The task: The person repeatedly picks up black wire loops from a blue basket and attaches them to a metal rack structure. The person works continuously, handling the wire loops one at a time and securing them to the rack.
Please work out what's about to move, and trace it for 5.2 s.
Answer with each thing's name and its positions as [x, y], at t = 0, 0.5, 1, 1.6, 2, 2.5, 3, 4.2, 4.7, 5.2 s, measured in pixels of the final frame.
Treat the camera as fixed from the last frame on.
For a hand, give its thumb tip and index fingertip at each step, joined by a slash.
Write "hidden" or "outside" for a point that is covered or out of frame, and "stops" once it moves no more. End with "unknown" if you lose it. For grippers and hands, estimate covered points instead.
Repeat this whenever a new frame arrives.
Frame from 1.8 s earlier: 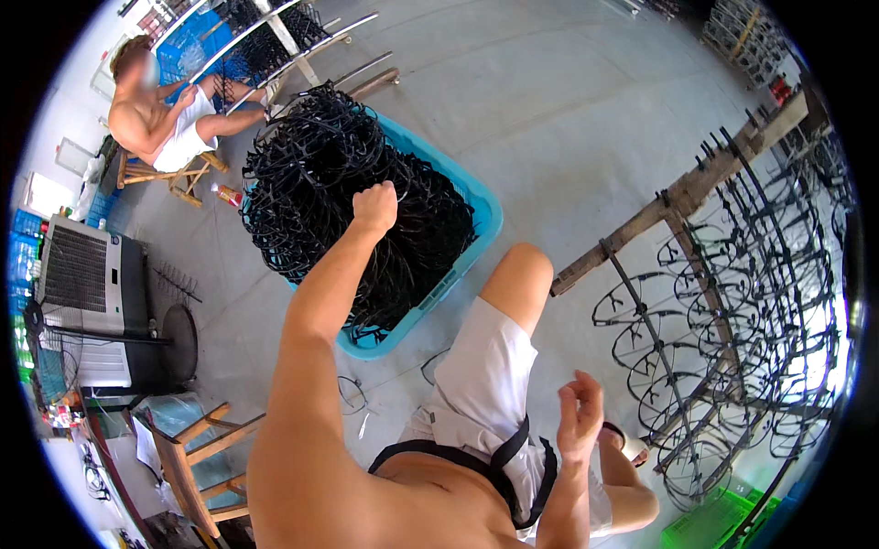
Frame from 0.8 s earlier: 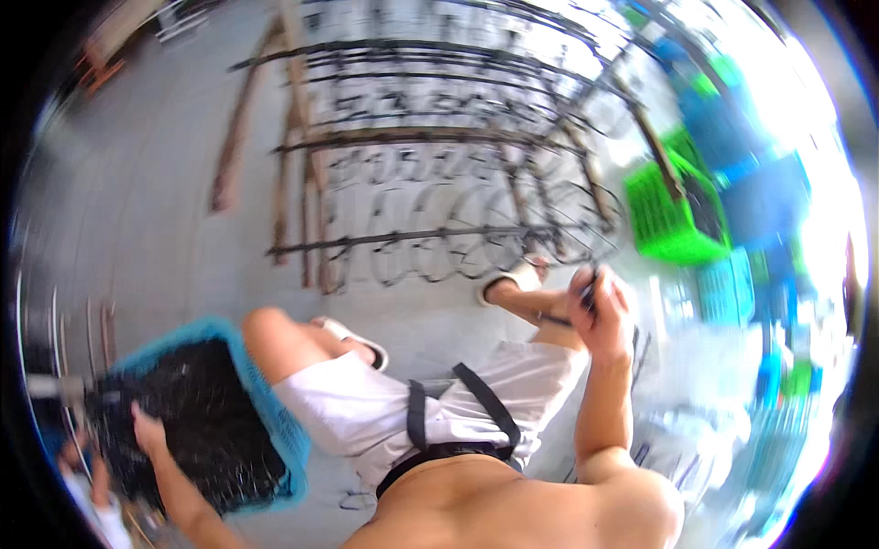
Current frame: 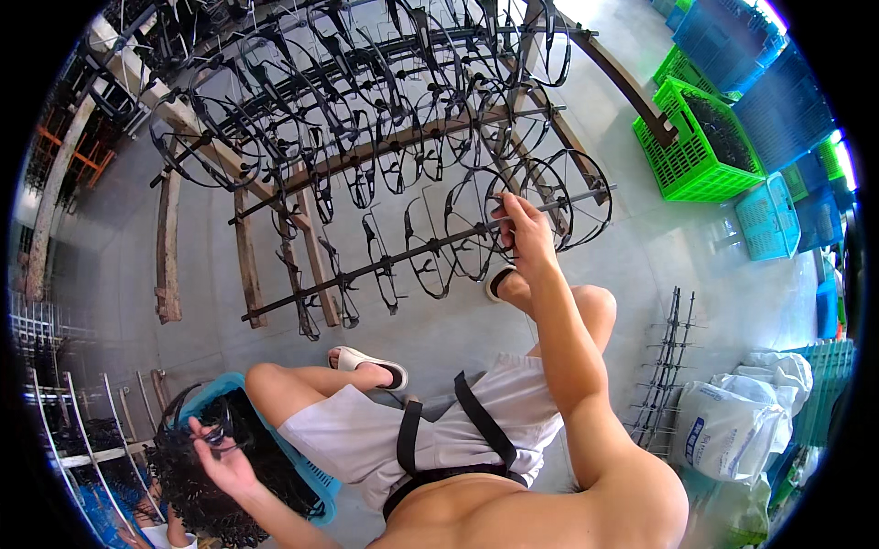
bunch of black eyeglass-frame loops: [214, 436] [255, 341] [244, 330] [268, 372] [303, 417] [305, 422] [329, 393] [354, 341] [354, 359] [364, 355]
black eyeglass-frame loop: hidden hidden hidden hidden hidden [476, 256] [459, 221] [472, 238] hidden hidden
left hand: [197, 442]/[195, 429] [307, 347]/[292, 343] [298, 332]/[283, 331] [313, 373]/[307, 365] [303, 428]/[304, 384] [334, 392]/[341, 390] [348, 331]/[337, 314] [372, 298]/[368, 294] [377, 341]/[385, 312] [373, 344]/[386, 322]
right hand: [510, 196]/[495, 198] [507, 216]/[491, 215] [507, 259]/[512, 228] [400, 337]/[391, 314] [326, 392]/[319, 385] [536, 293]/[521, 284] [456, 231]/[450, 232] [486, 256]/[477, 241] [399, 339]/[395, 336] [410, 331]/[405, 320]

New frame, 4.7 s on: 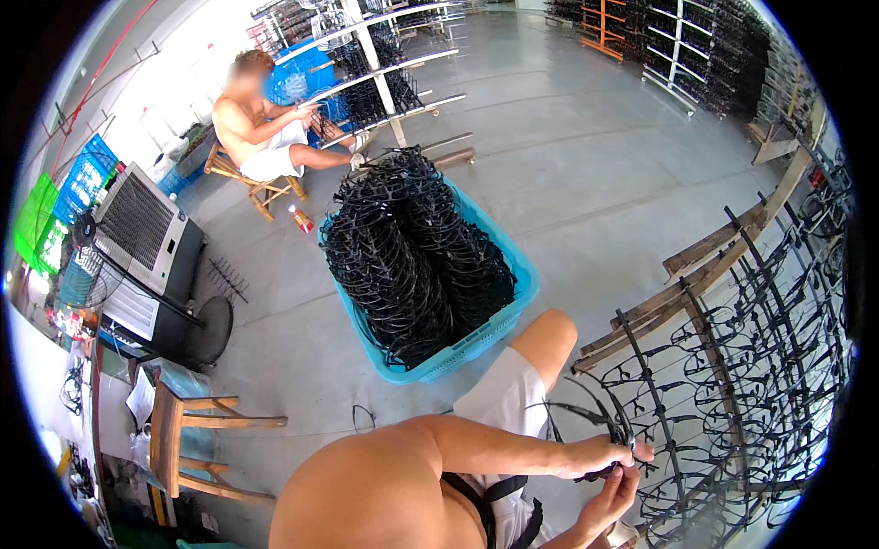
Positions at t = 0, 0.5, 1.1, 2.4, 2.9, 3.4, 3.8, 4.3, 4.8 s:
bunch of black eyeglass-frame loops: [602, 432] [604, 440] [595, 447] [574, 420] [575, 418] [582, 415] [585, 408] [572, 390] hidden
black eyeglass-frame loop: hidden hidden [613, 474] [688, 440] [685, 443] [680, 447] [687, 444] stops
black eyeglass-frame loop: hidden hidden hidden hidden hidden hidden hidden [662, 482] [680, 412]
left hand: [633, 460]/[649, 458] [625, 454]/[639, 459] [623, 442]/[627, 449] [624, 434]/[631, 426] [627, 434]/[632, 426] [635, 431]/[638, 424] [633, 423]/[637, 422] [607, 414]/[621, 412] [611, 399]/[618, 392]
right hand: [622, 471]/[619, 463] [627, 477]/[631, 469] [627, 485]/[635, 474] [685, 453]/[684, 442] [672, 464]/[674, 453] [647, 467]/[652, 466] [638, 467]/[666, 470] [662, 505]/[658, 494] [677, 422]/[671, 415]

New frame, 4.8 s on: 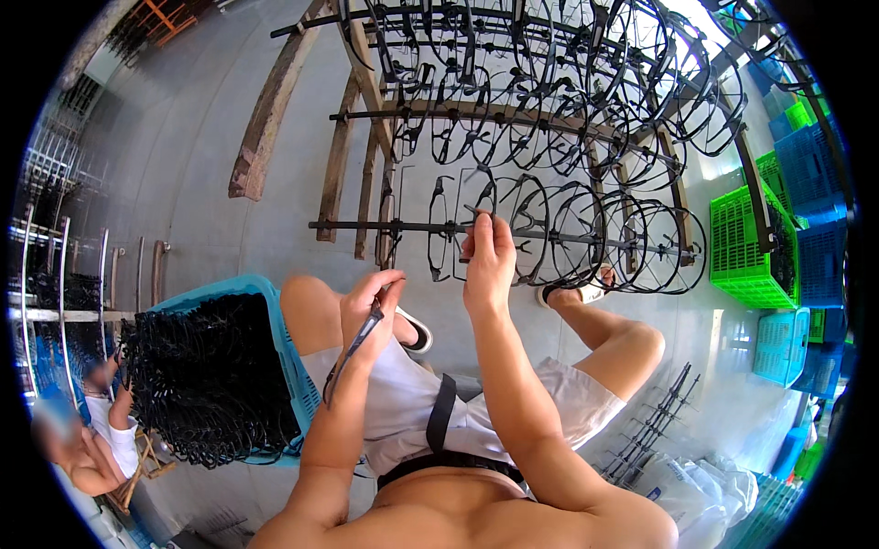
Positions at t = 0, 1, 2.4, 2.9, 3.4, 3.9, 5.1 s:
black metal rod with clips: [511, 233] [511, 233] [511, 233] [511, 233] [511, 233] [511, 233] [498, 217]
black eyeglass-frame loop: [474, 206] [462, 222] [430, 227] [430, 227] [430, 227] hidden hidden
black eyeglass-frame loop: [354, 346] [355, 322] [447, 266] [410, 206] [404, 208] [420, 236] [397, 230]
left hand: [401, 284]/[398, 272] [408, 264]/[404, 258] [397, 309]/[393, 289] [405, 283]/[406, 273] [411, 282]/[408, 274] [413, 258]/[414, 251] [353, 227]/[344, 211]
right hand: [484, 216]/[473, 215] [465, 268]/[472, 244] [492, 256]/[467, 240] [428, 197]/[421, 193] [425, 195]/[419, 188] [435, 254]/[437, 238] [605, 327]/[597, 320]

